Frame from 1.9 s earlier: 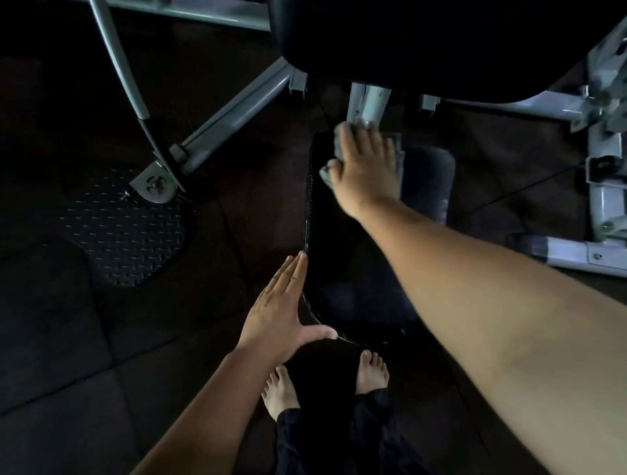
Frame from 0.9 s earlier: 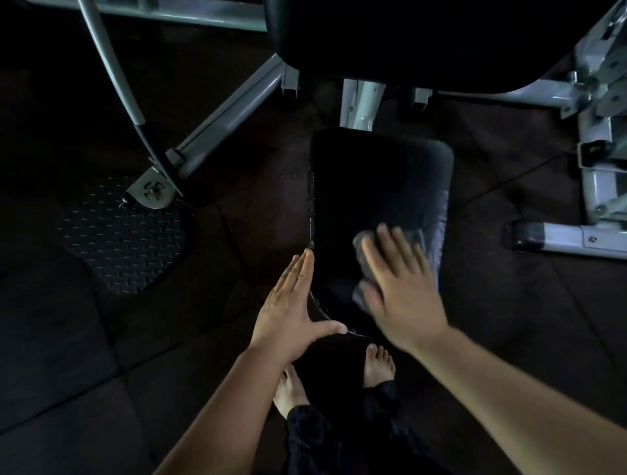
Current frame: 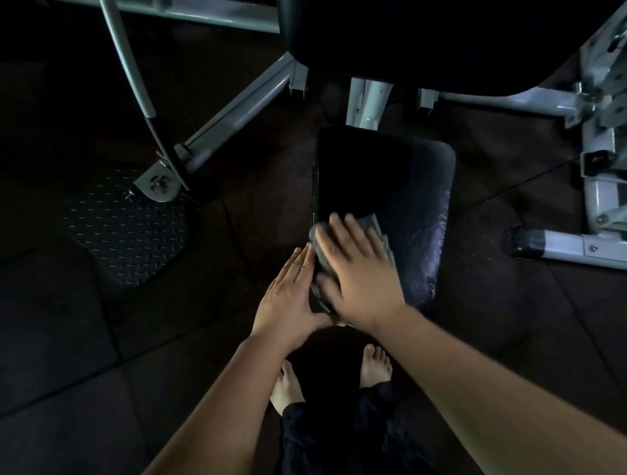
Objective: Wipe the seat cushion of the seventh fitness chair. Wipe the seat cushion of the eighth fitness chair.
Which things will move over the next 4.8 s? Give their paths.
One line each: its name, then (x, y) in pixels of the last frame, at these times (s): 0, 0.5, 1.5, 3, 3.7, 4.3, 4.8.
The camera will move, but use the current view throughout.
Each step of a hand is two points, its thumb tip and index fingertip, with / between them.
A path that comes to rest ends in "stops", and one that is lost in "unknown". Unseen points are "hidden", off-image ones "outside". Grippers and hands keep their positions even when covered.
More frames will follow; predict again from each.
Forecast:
gray cleaning rag: (353, 255) (380, 258) (189, 206) outside outside outside outside
left hand: (343, 312)/(309, 241) (345, 314)/(309, 239) (89, 275)/(38, 190) outside outside outside outside
right hand: (323, 270)/(325, 225) (349, 273)/(359, 228) (145, 163)/(114, 112) outside outside outside outside

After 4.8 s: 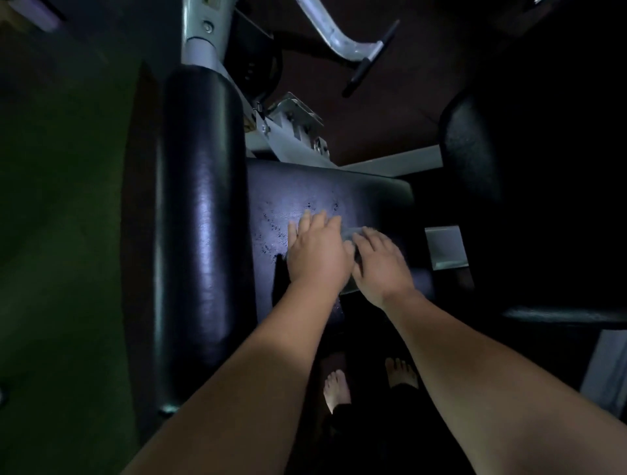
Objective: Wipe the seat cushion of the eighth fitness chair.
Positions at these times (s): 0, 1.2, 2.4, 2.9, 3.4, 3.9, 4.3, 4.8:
gray cleaning rag: (351, 259) (338, 249) (269, 188) (275, 211) (327, 213) (347, 207) (365, 204) (375, 212)
left hand: (345, 236)/(338, 213) (226, 251)/(252, 229) (226, 258)/(251, 231) (229, 252)/(251, 231) (232, 252)/(253, 232) (226, 259)/(252, 231) (229, 254)/(252, 231) (232, 250)/(252, 231)
right hand: (353, 260)/(359, 233) (323, 247)/(326, 221) (249, 196)/(252, 170) (254, 218)/(256, 194) (312, 210)/(323, 185) (332, 206)/(346, 183) (352, 200)/(367, 181) (362, 211)/(377, 191)

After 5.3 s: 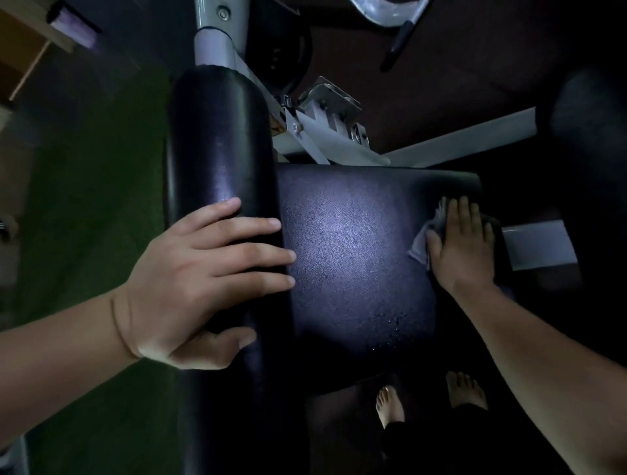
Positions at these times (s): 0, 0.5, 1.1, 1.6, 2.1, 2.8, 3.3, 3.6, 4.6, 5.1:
gray cleaning rag: (445, 236) (390, 313) (439, 301) (451, 301) (472, 276) (371, 199) (300, 212) (297, 195) (312, 283) (326, 309)
right hand: (433, 234)/(455, 208) (377, 312)/(389, 274) (424, 297)/(451, 269) (439, 298)/(462, 269) (458, 274)/(482, 248) (356, 198)/(376, 164) (273, 231)/(272, 196) (273, 209)/(274, 176) (290, 289)/(296, 250) (304, 311)/(318, 273)

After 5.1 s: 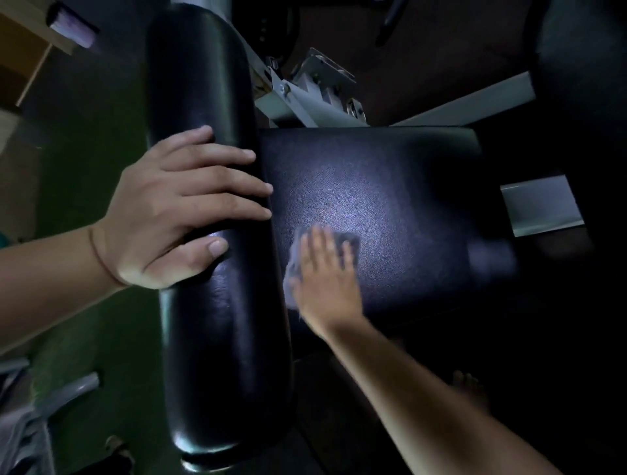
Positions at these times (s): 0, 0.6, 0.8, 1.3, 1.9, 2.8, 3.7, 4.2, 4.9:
gray cleaning rag: (320, 268) (337, 299) (448, 244) (460, 219) (430, 159) (384, 153) (290, 165) (298, 234) (360, 251)
right hand: (298, 270)/(310, 234) (322, 305)/(332, 262) (430, 246)/(456, 216) (443, 221)/(460, 188) (408, 161)/(436, 134) (367, 149)/(391, 120) (262, 182)/(265, 147) (277, 250)/(277, 216) (339, 253)/(359, 216)

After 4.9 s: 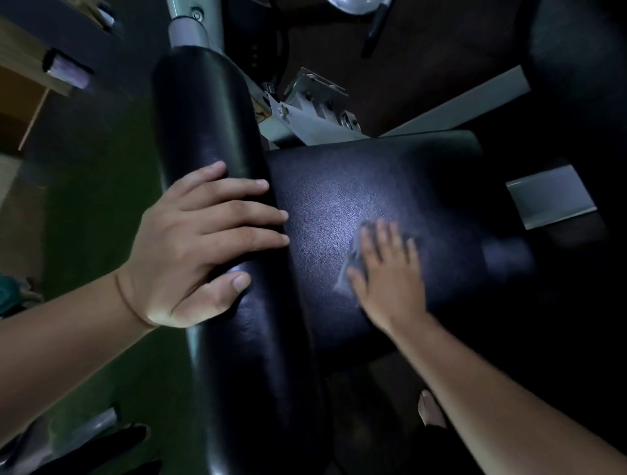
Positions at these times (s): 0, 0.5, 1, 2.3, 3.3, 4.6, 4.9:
gray cleaning rag: (374, 262) (424, 275) (457, 253) (308, 219) (365, 237) (186, 191) (192, 264)
left hand: (256, 257)/(283, 236) (258, 257)/(283, 236) (257, 256)/(283, 237) (257, 256)/(283, 236) (256, 258)/(278, 234) (170, 292)/(164, 226) (169, 298)/(160, 226)
right hand: (353, 267)/(369, 228) (407, 278)/(422, 240) (438, 257)/(459, 224) (284, 233)/(284, 199) (368, 234)/(354, 204) (163, 213)/(153, 142) (175, 279)/(157, 201)

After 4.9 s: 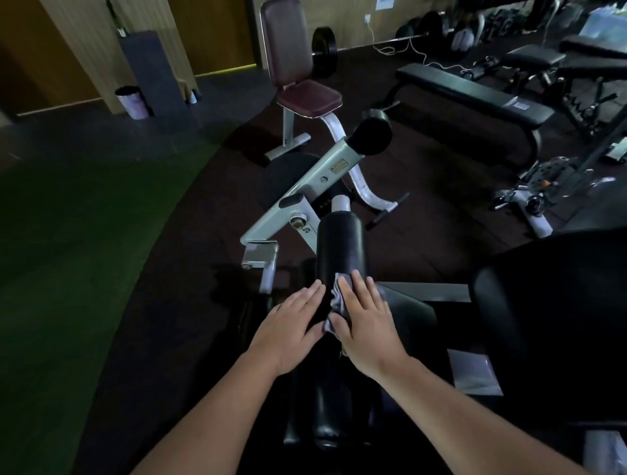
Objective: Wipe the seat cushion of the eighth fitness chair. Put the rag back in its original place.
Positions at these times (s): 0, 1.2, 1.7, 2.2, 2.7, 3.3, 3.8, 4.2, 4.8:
gray cleaning rag: (348, 309) (291, 274) (41, 319) (9, 235) (58, 113) (104, 48) (128, 19) (137, 5) outside
left hand: (328, 321)/(323, 283) (226, 332)/(220, 300) outside outside (21, 135)/(24, 128) (81, 59)/(85, 57) (107, 31)/(109, 30) (120, 15)/(120, 16) (128, 6)/(130, 15)
right hand: (335, 313)/(343, 275) (285, 268)/(282, 248) (18, 307)/(9, 304) outside (44, 104)/(43, 104) (99, 42)/(99, 40) (121, 13)/(123, 14) (132, 1)/(134, 2) outside

